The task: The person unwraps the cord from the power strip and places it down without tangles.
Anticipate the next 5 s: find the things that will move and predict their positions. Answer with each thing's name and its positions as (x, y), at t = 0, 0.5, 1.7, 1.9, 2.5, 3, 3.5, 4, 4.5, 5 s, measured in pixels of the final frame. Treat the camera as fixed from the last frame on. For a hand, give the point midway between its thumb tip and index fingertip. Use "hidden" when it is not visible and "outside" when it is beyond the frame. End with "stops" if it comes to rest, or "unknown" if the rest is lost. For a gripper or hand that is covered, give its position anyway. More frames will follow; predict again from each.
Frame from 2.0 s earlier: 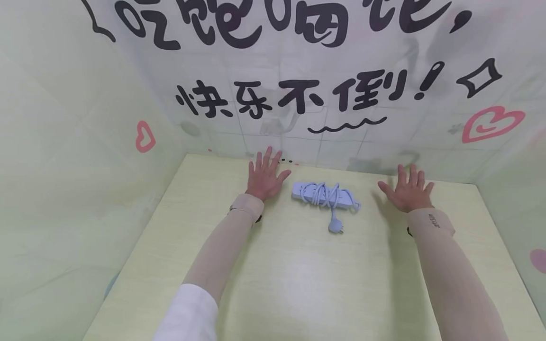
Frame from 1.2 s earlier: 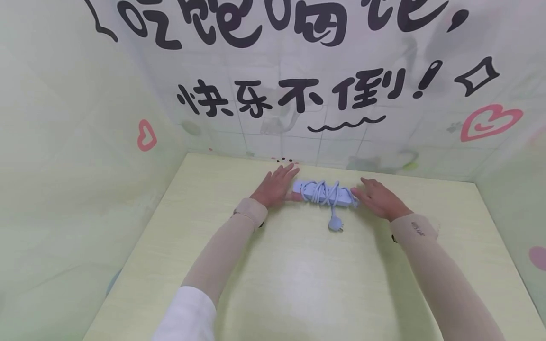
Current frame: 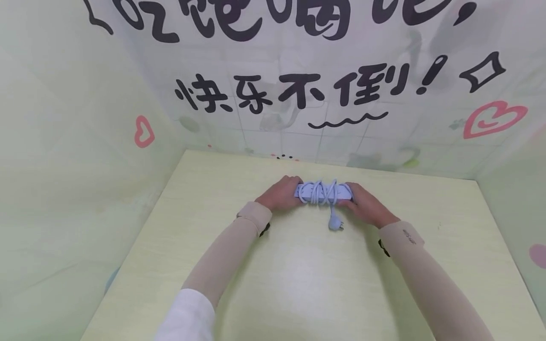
white power strip with cord: (323, 193) (323, 187) (332, 184) (332, 184) (321, 167) (328, 175) (334, 199) (326, 189) (318, 175) (316, 168)
left hand: (296, 193) (298, 187) (301, 184) (302, 184) (295, 170) (300, 177) (306, 195) (299, 187) (288, 175) (287, 169)
right hand: (333, 194) (337, 187) (359, 178) (362, 172) (341, 211) (368, 197) (392, 152) (387, 166) (371, 224) (398, 206)

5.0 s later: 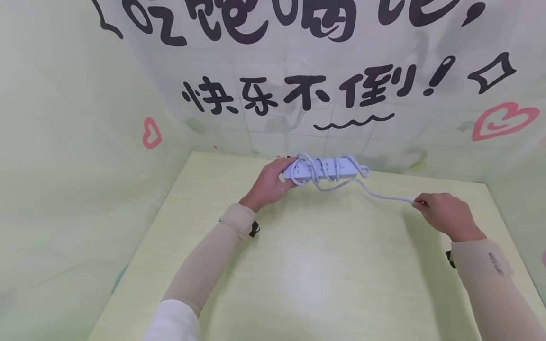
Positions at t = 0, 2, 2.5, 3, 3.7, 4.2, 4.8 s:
white power strip with cord: (322, 170) (335, 182) (339, 188) (337, 194) (327, 178) (325, 167) (332, 188)
left hand: (292, 170) (304, 178) (307, 184) (307, 188) (299, 177) (294, 168) (301, 186)

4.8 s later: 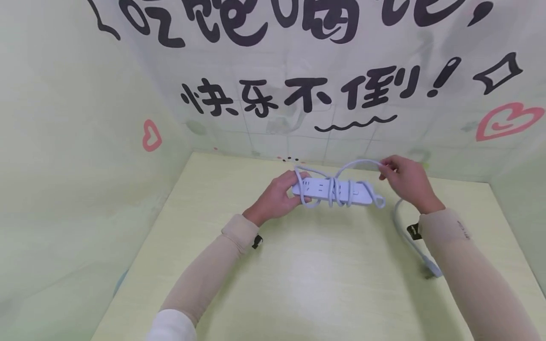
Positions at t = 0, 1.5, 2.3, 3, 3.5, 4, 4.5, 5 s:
white power strip with cord: (334, 191) (313, 157) (323, 168) (330, 177) (339, 192) (336, 195) (315, 186) (310, 181)
left hand: (303, 190) (285, 165) (293, 172) (299, 178) (308, 190) (306, 193) (288, 186) (281, 180)
right hand: (372, 166) (363, 207) (348, 205) (328, 176) unknown

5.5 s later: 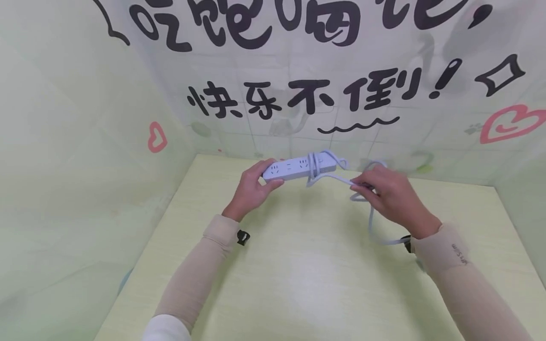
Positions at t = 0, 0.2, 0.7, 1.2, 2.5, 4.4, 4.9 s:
white power strip with cord: (300, 167) (298, 159) (316, 178) (317, 201) (316, 170) (323, 178) (310, 180)
left hand: (274, 171) (273, 167) (285, 181) (289, 196) (287, 173) (293, 178) (282, 182)
right hand: (343, 188) (336, 203) (343, 187) (360, 169) (355, 202) unknown

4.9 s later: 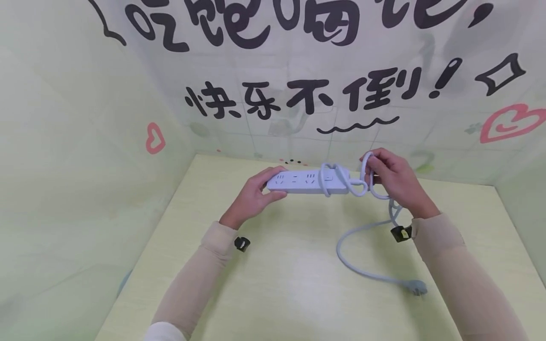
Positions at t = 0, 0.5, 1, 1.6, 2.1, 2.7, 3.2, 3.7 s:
white power strip with cord: (309, 181) (302, 180) (299, 158) (302, 189) (262, 169) (262, 190) (269, 199) (275, 204)
left hand: (280, 182) (276, 182) (272, 167) (275, 188) (239, 176) (238, 194) (245, 205) (249, 209)
right hand: (356, 161) (361, 166) (335, 212) (363, 167) (380, 185) (370, 212) (368, 224) (351, 233)

